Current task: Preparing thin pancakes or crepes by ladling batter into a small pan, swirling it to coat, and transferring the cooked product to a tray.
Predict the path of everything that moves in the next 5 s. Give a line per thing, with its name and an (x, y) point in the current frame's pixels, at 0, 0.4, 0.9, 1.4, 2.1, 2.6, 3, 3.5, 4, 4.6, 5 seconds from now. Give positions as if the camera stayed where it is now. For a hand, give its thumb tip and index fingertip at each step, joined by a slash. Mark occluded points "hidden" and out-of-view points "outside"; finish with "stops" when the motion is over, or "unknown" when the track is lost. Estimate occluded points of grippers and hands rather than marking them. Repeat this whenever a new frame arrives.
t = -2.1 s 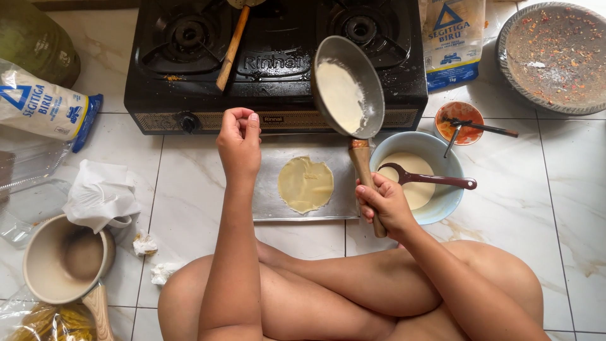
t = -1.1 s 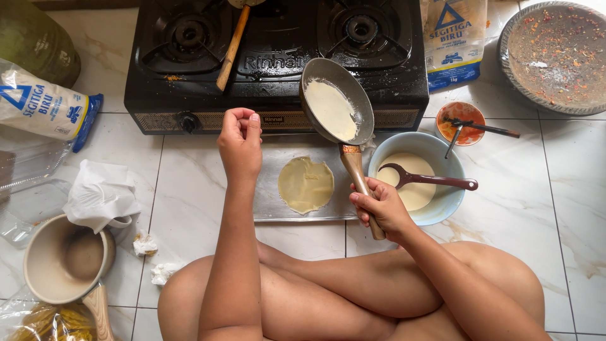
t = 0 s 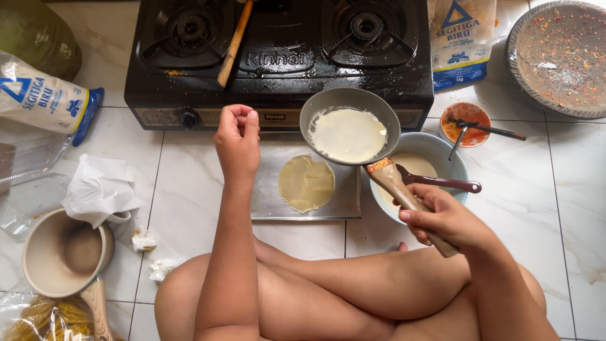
small frying pan with wooden handle: (354, 133) (355, 146) (348, 159) (344, 162) (344, 164) (342, 150) (343, 145) (355, 122) (377, 71) (421, 66) (440, 65)
right hand: (400, 214)/(395, 205) (406, 225)/(406, 218) (406, 232)/(404, 222) (406, 232)/(400, 216) (408, 230)/(396, 214) (396, 223)/(394, 197) (397, 221)/(398, 193) (397, 207)/(404, 179) (378, 181)/(384, 168) (383, 172)/(385, 173) (385, 171)/(386, 171)

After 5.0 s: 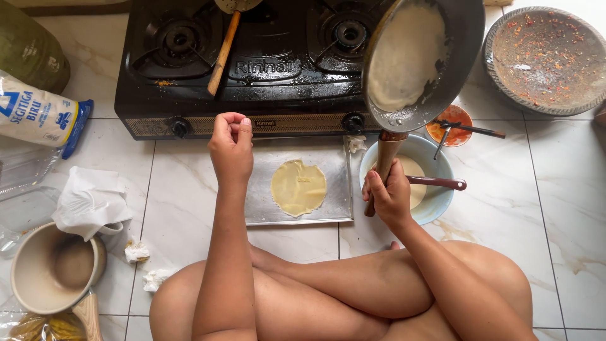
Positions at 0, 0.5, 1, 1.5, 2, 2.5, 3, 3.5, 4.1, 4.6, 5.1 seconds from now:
small frying pan with wooden handle: (419, 70) (396, 64) (351, 74) (349, 77) (276, 74) (262, 46) (259, 47) (268, 43) (273, 60) (299, 117) (299, 117)
left hand: (242, 120)/(244, 121) (244, 121)/(245, 123) (245, 122)/(246, 122) (245, 121)/(249, 123) (242, 120)/(246, 121) (239, 119)/(245, 120) (241, 119)/(246, 120) (245, 119)/(250, 120) (246, 123)/(251, 124) (258, 139)/(261, 140) (284, 174)/(283, 174)
right hand: (373, 172)/(375, 172) (368, 167)/(371, 169) (354, 175)/(361, 174) (361, 171)/(366, 163) (363, 132)/(371, 126) (358, 93)/(354, 100) (346, 108)/(345, 101) (356, 111)/(354, 107) (362, 120)/(380, 100) (375, 150)/(386, 128) (406, 171)/(409, 160)

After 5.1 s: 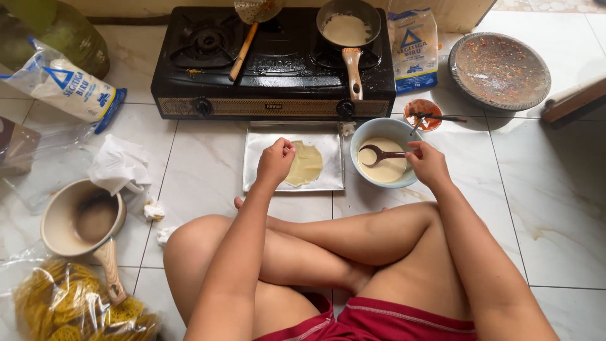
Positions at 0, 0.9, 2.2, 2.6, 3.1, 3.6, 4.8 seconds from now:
thin cooked yellow crepe: (305, 164) (305, 164) (305, 164) (310, 171) (313, 173) (313, 173) (314, 151)
rectangular metal tray: (296, 157) (296, 157) (296, 157) (296, 157) (306, 166) stops
left hand: (293, 151)/(292, 152) (303, 176)/(302, 158) (290, 163)/(290, 147) (292, 163)/(290, 151) (291, 162)/(292, 158) (297, 161)/(298, 159) (300, 148)/(304, 139)
right hand: (406, 154)/(409, 145) (393, 159)/(391, 150) (331, 171)/(335, 152) (329, 171)/(331, 160) (332, 163)/(334, 162) (329, 166)/(330, 164) (332, 151)/(333, 137)

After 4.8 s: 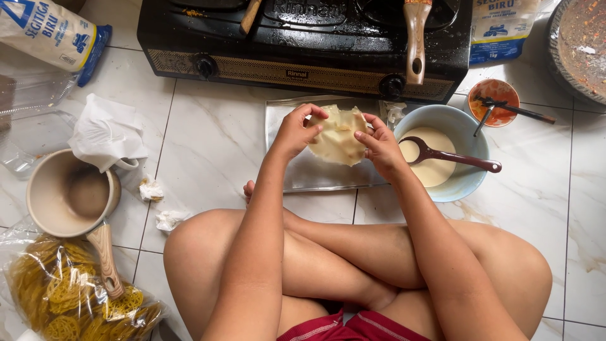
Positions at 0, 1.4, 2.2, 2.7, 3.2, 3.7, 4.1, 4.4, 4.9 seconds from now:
left hand: (321, 128)/(327, 118) (315, 148)/(310, 140) (317, 147)/(317, 143) (317, 137)/(319, 122) (317, 146)/(308, 125) (308, 145)/(306, 127) (310, 142)/(305, 122) (322, 155)/(308, 127) (322, 156)/(310, 134)
right hand: (356, 134)/(358, 117) (348, 148)/(348, 132) (349, 147)/(350, 132) (350, 140)/(354, 116) (346, 148)/(351, 127) (346, 150)/(350, 130) (352, 150)/(347, 137) (350, 154)/(341, 145) (353, 153)/(346, 158)

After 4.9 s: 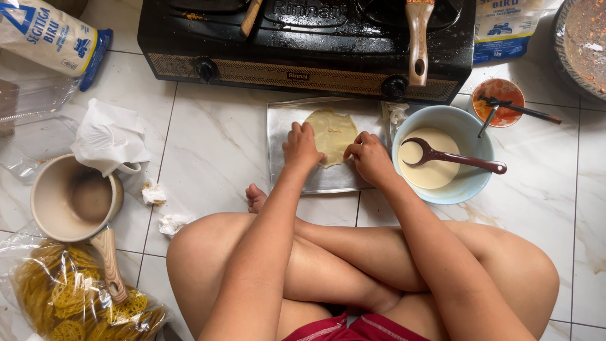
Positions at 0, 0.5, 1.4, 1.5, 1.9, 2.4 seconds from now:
left hand: (324, 156)/(311, 135) (329, 151)/(313, 136) (327, 141)/(318, 139) (327, 141)/(318, 138) (323, 138)/(316, 135) (328, 138)/(323, 133)
right hand: (355, 153)/(348, 158) (355, 151)/(348, 155) (409, 141)/(407, 134) (437, 137)/(436, 133) (450, 146)/(454, 143) (449, 157)/(454, 156)

